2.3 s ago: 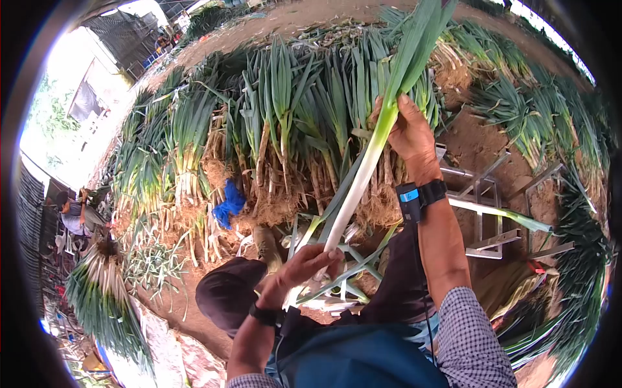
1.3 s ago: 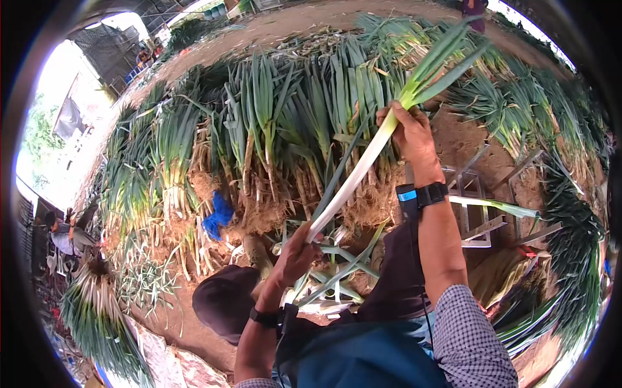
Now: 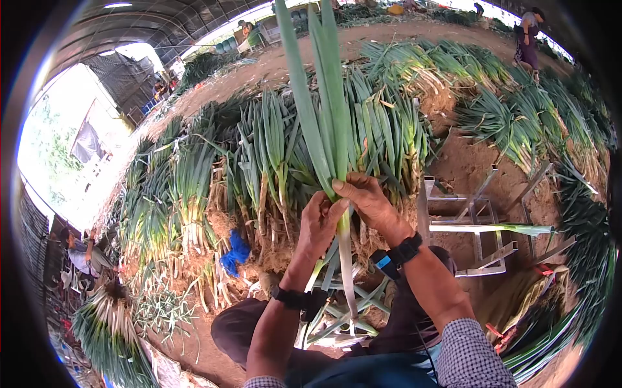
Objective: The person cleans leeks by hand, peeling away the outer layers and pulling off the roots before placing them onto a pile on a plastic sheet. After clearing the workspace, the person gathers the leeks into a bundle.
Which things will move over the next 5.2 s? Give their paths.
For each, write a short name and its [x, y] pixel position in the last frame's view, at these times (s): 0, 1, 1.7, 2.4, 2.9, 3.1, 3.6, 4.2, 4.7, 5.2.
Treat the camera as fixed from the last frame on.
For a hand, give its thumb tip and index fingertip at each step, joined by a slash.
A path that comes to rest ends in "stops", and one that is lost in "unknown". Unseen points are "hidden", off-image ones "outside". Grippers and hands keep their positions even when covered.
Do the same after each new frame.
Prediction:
leek with a white stalk: [339, 179] [331, 192] [344, 191] [365, 170] [358, 176] [354, 179] [353, 180] [348, 186] [354, 195] [356, 186]
long outer leek leaf: [307, 116] [256, 144] [207, 191] [302, 248] stops
left hand: [344, 201]/[338, 198] [316, 201]/[325, 194] [237, 212]/[251, 206] [309, 299]/[308, 300] [343, 253]/[341, 248] [343, 255]/[342, 251] [334, 252]/[337, 252] [335, 262]/[340, 267] [325, 257]/[329, 264] [329, 259]/[333, 259]
right hand: [337, 185]/[336, 188] [328, 182]/[324, 185] [340, 181]/[340, 184] [371, 152]/[363, 157] [367, 156]/[352, 168] [361, 160]/[346, 170] [359, 160]/[342, 174] [359, 155]/[334, 165] [344, 166]/[346, 172] [351, 162]/[351, 161]

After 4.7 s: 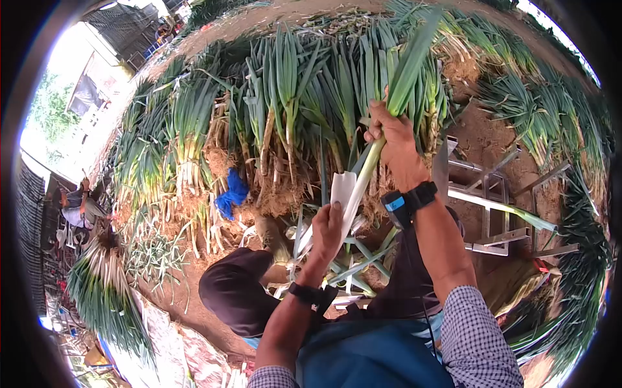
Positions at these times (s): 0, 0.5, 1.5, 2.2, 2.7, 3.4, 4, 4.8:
leek with a white stalk: [381, 138] [385, 128] [422, 63] [597, 242] [509, 376] hidden hidden hidden
bunch of leek leaves and peelings: [354, 264] [354, 264] [354, 264] [354, 264] [354, 264] [354, 264] [354, 264] [333, 236]
left hand: [337, 204]/[340, 213] [341, 208]/[345, 208] [364, 240]/[366, 242] [465, 251]/[462, 248] [458, 225]/[454, 222] [272, 196]/[276, 192] [296, 223]/[290, 221] [338, 231]/[330, 228]
right hand: [376, 102]/[377, 110] [385, 100]/[384, 100] [397, 92]/[391, 99] [609, 238]/[605, 229] [488, 375]/[487, 378] [576, 286]/[574, 287] [344, 247]/[340, 246] [339, 257]/[340, 233]

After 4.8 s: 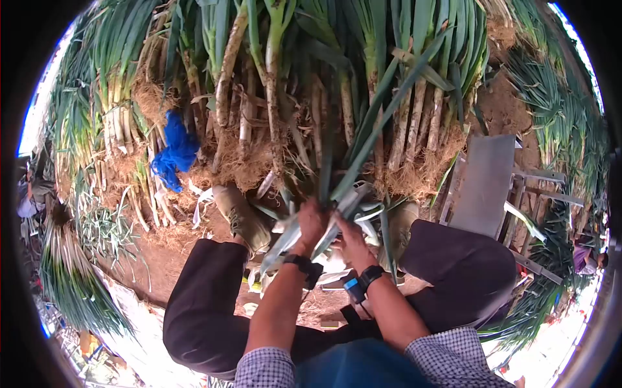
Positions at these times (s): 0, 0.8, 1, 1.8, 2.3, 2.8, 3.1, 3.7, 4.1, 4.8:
bunch of leek leaves and peelings: [328, 215] [356, 247] [365, 239] [350, 172] [338, 163] [295, 225] [303, 253] [305, 252] hidden hidden
left hand: [335, 208]/[322, 200] [355, 264]/[352, 249] [259, 348]/[245, 327] [276, 280]/[284, 281] [269, 243]/[270, 242] [297, 241]/[301, 238] [305, 263]/[313, 257] unknown
right hand: [332, 240]/[336, 210] [352, 232]/[346, 230] [364, 222]/[369, 208] [348, 163]/[353, 158] [335, 151]/[343, 146] [280, 234]/[292, 217] [291, 272]/[291, 252] [313, 252]/[328, 226] unknown

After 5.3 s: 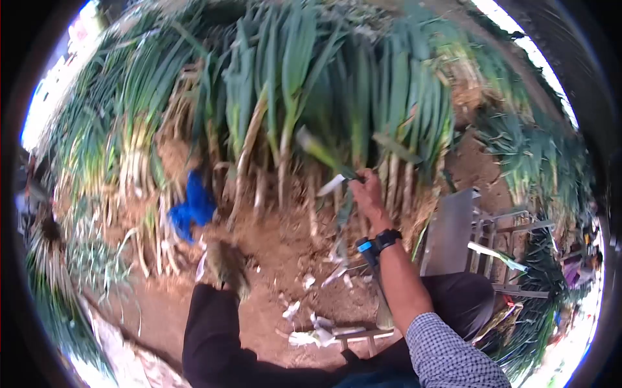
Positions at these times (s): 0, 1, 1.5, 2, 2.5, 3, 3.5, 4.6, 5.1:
handful of green leek scraps: [345, 175] [386, 233] [416, 178] [397, 188] [309, 307] [299, 313] outside hidden hidden
white leek skin scraps: [335, 275] [335, 275] [335, 275] [335, 275] [335, 275] [335, 275] [335, 275] [335, 275] [330, 260]
right hand: [349, 181]/[351, 178] [375, 217]/[381, 201] [419, 163]/[425, 163] [404, 183]/[413, 180] [315, 322]/[325, 311] [312, 328]/[310, 317] unknown

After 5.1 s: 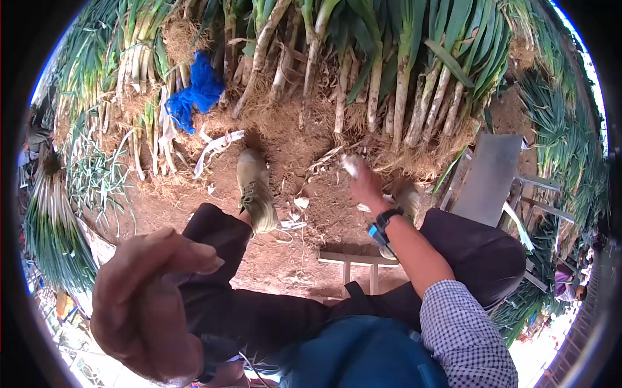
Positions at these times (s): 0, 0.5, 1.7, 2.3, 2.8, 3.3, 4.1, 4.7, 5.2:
white leek skin scraps: [351, 167] [296, 189] hidden hidden hidden hidden hidden hidden hidden
narrow green leaf strip: [447, 173] [447, 173] [447, 173] [451, 169] [449, 162] [415, 204] [424, 305] [463, 192] [406, 255]
left hand: [153, 286]/[159, 230] [169, 274]/[168, 224] [330, 192]/[337, 155] [391, 221]/[399, 170] [386, 203]/[393, 171] [373, 247]/[375, 220] [410, 293]/[412, 278] [392, 273]/[387, 259] [414, 233]/[399, 212]
right hand: [351, 177]/[356, 163] [299, 210]/[298, 192] [357, 212]/[358, 206] [431, 181]/[434, 182] [425, 180]/[422, 185] [377, 244]/[380, 246] [523, 258]/[518, 237] [465, 230]/[467, 212] [426, 285]/[408, 270]

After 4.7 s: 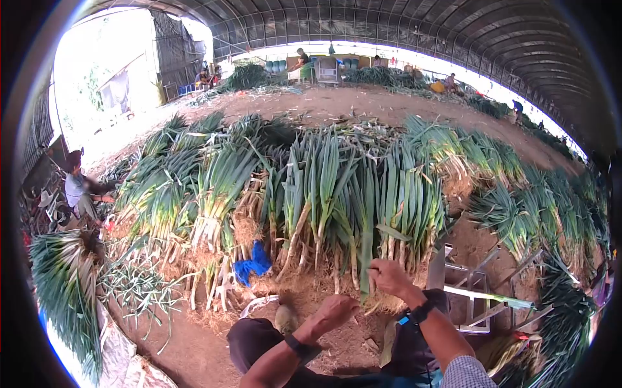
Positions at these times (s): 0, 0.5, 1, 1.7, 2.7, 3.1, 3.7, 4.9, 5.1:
narrow green leaf strip: [366, 264] [351, 286] [361, 296] hidden hidden hidden hidden hidden hidden
leek with a soil-stained stalk: [352, 236] [352, 236] [352, 236] [352, 236] [349, 222] [353, 247] [371, 244] [382, 243] [391, 238]
left hand: [359, 311]/[356, 308] [350, 276]/[348, 277] [351, 281]/[353, 281] [282, 243]/[284, 241] [322, 256]/[320, 254] [353, 295]/[352, 300] [353, 303]/[358, 307] [370, 268]/[365, 268] [386, 255]/[386, 259]
right hand: [370, 272]/[372, 269] [357, 285]/[350, 284] [350, 288]/[355, 280] [454, 135]/[448, 141] [343, 245]/[342, 249] [353, 262]/[347, 270] [373, 248]/[379, 257] [395, 225]/[389, 223] [409, 226]/[403, 221]

